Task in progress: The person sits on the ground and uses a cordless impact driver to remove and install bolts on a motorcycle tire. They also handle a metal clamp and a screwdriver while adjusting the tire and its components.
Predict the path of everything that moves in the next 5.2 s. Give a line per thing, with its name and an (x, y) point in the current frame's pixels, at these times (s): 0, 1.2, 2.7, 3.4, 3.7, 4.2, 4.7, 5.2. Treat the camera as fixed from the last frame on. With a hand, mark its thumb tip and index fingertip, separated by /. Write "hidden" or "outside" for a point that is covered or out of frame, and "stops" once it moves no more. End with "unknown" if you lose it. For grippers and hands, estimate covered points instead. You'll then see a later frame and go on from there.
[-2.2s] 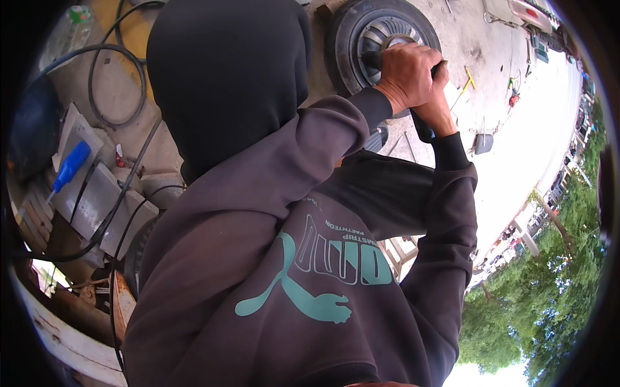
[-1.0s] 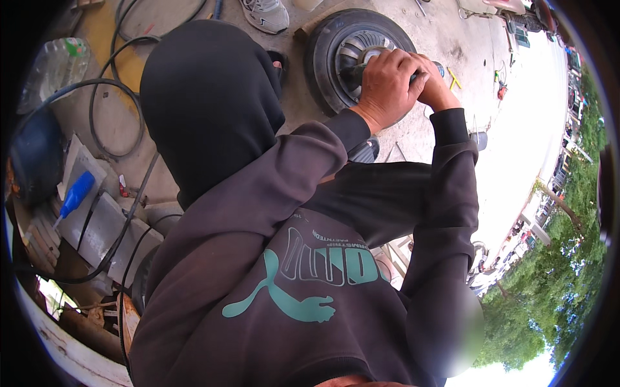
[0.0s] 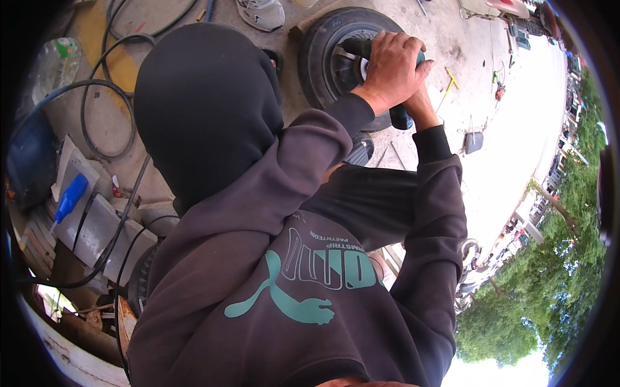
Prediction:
teal cordless impact driver: (399, 66) hidden (399, 6) (389, 7) (389, 12) (385, 5) (385, 13) (393, 4)
left hand: (430, 63)/(421, 46) (396, 3)/(386, 8) (426, 6)/(418, 0) (418, 5)/(407, 3) (421, 11)/(414, 11) outside (418, 1)/outside (424, 6)/outside
right hand: (382, 76)/(391, 59) (350, 37)/(345, 34) (391, 23)/(392, 22) (380, 23)/(379, 20) (385, 25)/(390, 20) (372, 21)/(366, 15) (379, 20)/(381, 11) (382, 21)/(383, 15)

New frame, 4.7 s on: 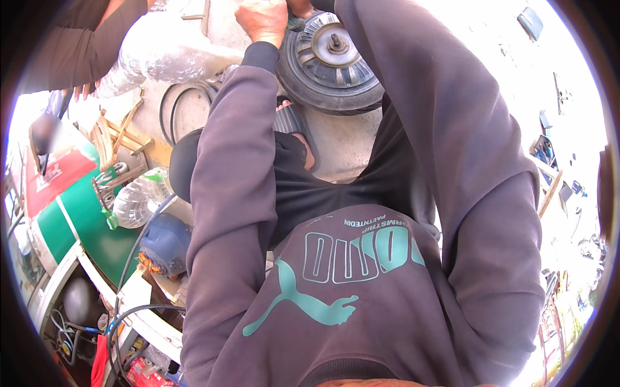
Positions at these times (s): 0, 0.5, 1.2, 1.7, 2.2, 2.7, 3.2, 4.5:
teal cordless impact driver: (286, 8) outside outside outside outside outside outside outside
left hand: outside outside outside (316, 32)/(318, 9) (323, 30)/(321, 8) (322, 32)/(324, 11) outside outside
right hand: (295, 13)/(293, 5) (298, 11)/(297, 4) outside outside (346, 0)/outside (348, 3)/outside outside outside

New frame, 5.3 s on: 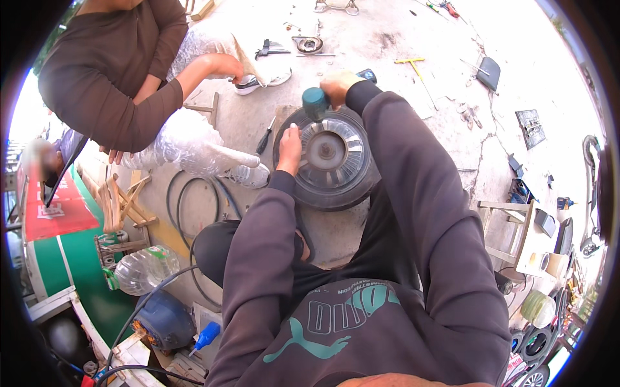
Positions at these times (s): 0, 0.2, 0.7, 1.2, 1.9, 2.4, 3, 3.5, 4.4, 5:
teal cordless impact driver: (318, 101) (315, 102) (323, 70) (372, 97) (363, 96) (340, 109) (348, 104) (351, 100) (384, 94) (391, 122)
left hand: (294, 124)/(298, 128) (311, 134)/(307, 129) (310, 136)/(310, 125) (340, 122)/(349, 109) (337, 122)/(343, 111) (336, 88)/(343, 96) (339, 83)/(347, 93) (338, 83)/(345, 89) (340, 177)/(320, 162) (343, 181)/(311, 164)
right hand: (339, 105)/(331, 96) (338, 106)/(328, 95) (335, 85)/(340, 73) (370, 115)/(377, 106) (360, 116)/(366, 101) (343, 118)/(344, 111) (357, 115)/(359, 109) (363, 107)/(360, 100) (375, 113)/(379, 102) (386, 140)/(388, 131)

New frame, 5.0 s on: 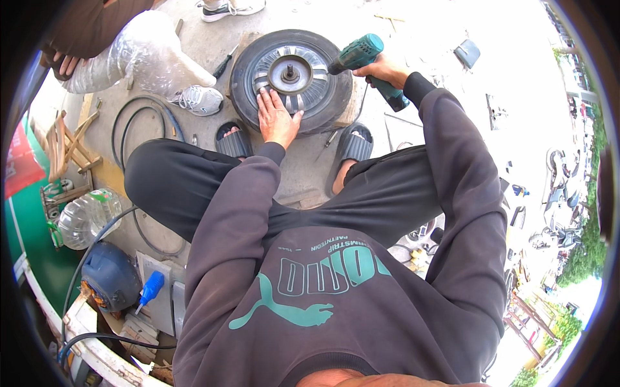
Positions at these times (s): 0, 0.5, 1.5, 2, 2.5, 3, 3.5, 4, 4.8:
teal cordless impact driver: (362, 58) (360, 55) (347, 49) (344, 44) (339, 26) (368, 82) (361, 80) (335, 82) (335, 80)
left hand: (301, 111)/(270, 89) (300, 111)/(270, 89) (344, 40)/(341, 44) (343, 36)/(337, 37) (305, 142)/(301, 120) (310, 133)/(310, 109) (308, 128)/(311, 111) (321, 103)/(307, 92) (331, 65)/(335, 68)
right hand: (355, 74)/(357, 67) (354, 74)/(357, 66) (337, 62)/(340, 60) (343, 64)/(340, 55) (352, 38)/(350, 23) (360, 101)/(360, 87) (355, 100)/(353, 87) (345, 97)/(346, 86) (343, 94)/(344, 87)

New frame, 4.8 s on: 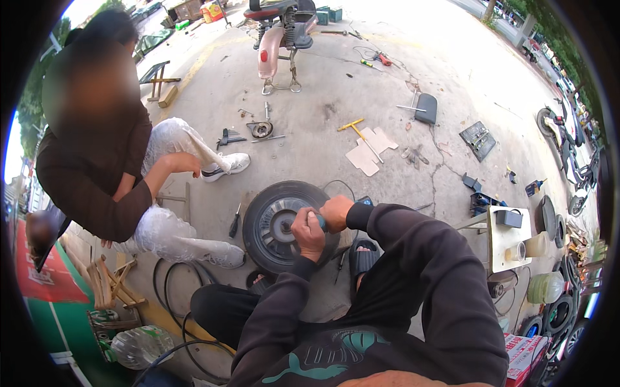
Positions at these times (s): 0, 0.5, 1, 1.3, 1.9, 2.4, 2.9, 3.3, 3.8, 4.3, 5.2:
teal cordless impact driver: (320, 220) (314, 215) (331, 188) (328, 223) (327, 231) (331, 229) (311, 236) (309, 238) (302, 242) (301, 237) (302, 224)
left hand: (310, 213)/(315, 212) (301, 213)/(302, 209) (308, 257)/(300, 254) (311, 250)/(298, 252) (307, 250)/(300, 252) (308, 249)/(301, 252) (278, 248)/(284, 242) (290, 235)/(301, 230) (286, 243)/(296, 233) (290, 239)/(292, 231) (290, 251)/(280, 244)
right hand: (332, 226)/(331, 219) (332, 223)/(327, 212) (345, 196)/(338, 184) (334, 240)/(329, 223) (329, 248)/(326, 236) (332, 246)/(328, 233) (318, 251)/(320, 239) (325, 245)/(325, 235) (319, 243)/(319, 237) (317, 237)/(313, 231) (307, 239)/(300, 227)

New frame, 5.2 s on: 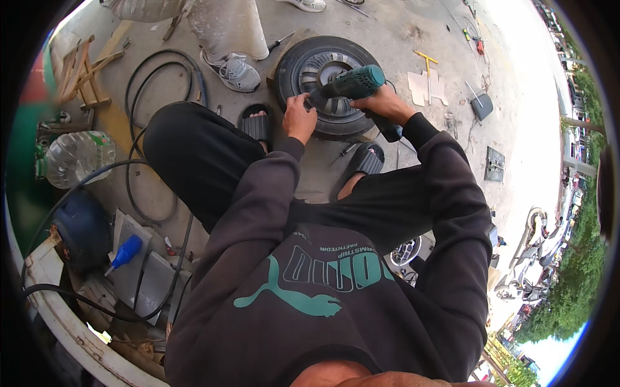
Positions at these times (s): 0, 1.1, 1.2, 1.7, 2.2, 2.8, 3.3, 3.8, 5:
teal cordless impact driver: (357, 87) (347, 84) (336, 86) (340, 78) (340, 73) (339, 68) (332, 52) (327, 52) (303, 55)
left hand: (311, 106)/(305, 94) (310, 106)/(306, 95) (300, 98)/(297, 92) (338, 63)/(338, 65) (336, 63)/(335, 64) (281, 94)/(280, 90) (303, 85)/(296, 69) (301, 85)/(298, 72) (294, 41)/(300, 46)
right hand: (353, 103)/(351, 89) (339, 100)/(340, 96) (341, 101)/(344, 91) (335, 98)/(338, 91) (344, 86)/(345, 81) (345, 68)/(338, 60) (324, 66)/(328, 60) (322, 67)/(327, 64) (310, 72)/(315, 67)

